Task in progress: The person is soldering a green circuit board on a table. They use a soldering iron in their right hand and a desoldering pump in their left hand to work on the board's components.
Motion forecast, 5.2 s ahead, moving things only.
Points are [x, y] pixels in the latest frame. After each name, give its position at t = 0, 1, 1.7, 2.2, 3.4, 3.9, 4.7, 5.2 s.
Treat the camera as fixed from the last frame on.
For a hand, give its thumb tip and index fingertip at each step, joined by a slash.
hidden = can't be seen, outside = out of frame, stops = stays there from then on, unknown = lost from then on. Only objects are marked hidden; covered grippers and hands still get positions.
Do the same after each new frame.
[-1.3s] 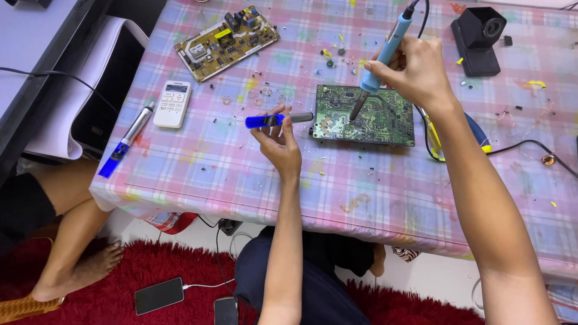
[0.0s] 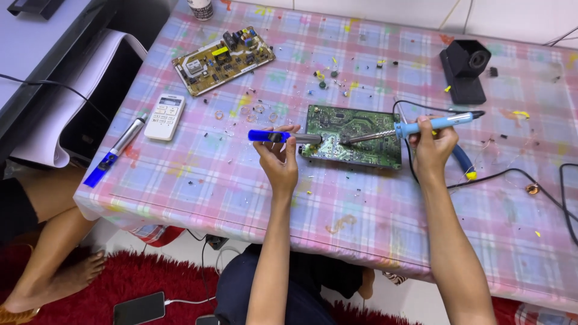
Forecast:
light blue soldering iron: [412, 129] [415, 127] [414, 124] [413, 125] [408, 111] [415, 124] [390, 96] [412, 130]
blue and silver desoldering pump: [285, 137] [286, 141] [276, 140] stops
left hand: [293, 137]/[273, 131] [293, 140]/[272, 125] [281, 138]/[263, 129] [283, 138]/[265, 130] [275, 138]/[256, 130] [279, 136]/[257, 127] stops
right hand: [421, 115]/[420, 122] [420, 113]/[418, 122] [422, 112]/[422, 121] [422, 111]/[422, 121] [410, 101]/[412, 107] [419, 111]/[417, 119] [380, 94]/[383, 95] [421, 118]/[421, 125]

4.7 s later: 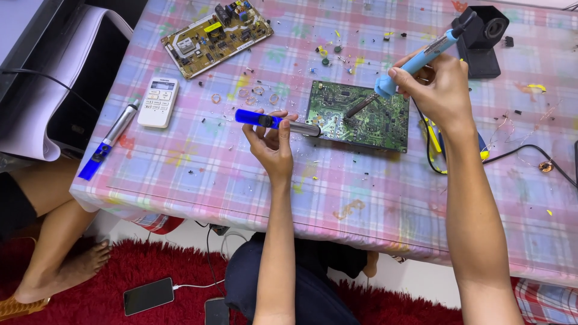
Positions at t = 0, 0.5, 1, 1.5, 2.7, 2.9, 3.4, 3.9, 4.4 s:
light blue soldering iron: [403, 72] [424, 109] [423, 112] [421, 112] [416, 120] [415, 125] [414, 122] [416, 111] [399, 77]
right hand: [392, 70]/[395, 71] [433, 96]/[433, 104] [433, 100]/[433, 109] [432, 100]/[431, 109] [425, 110]/[424, 118] [424, 115]/[422, 120] [423, 111]/[421, 117] [421, 97]/[420, 106] [389, 82]/[391, 74]

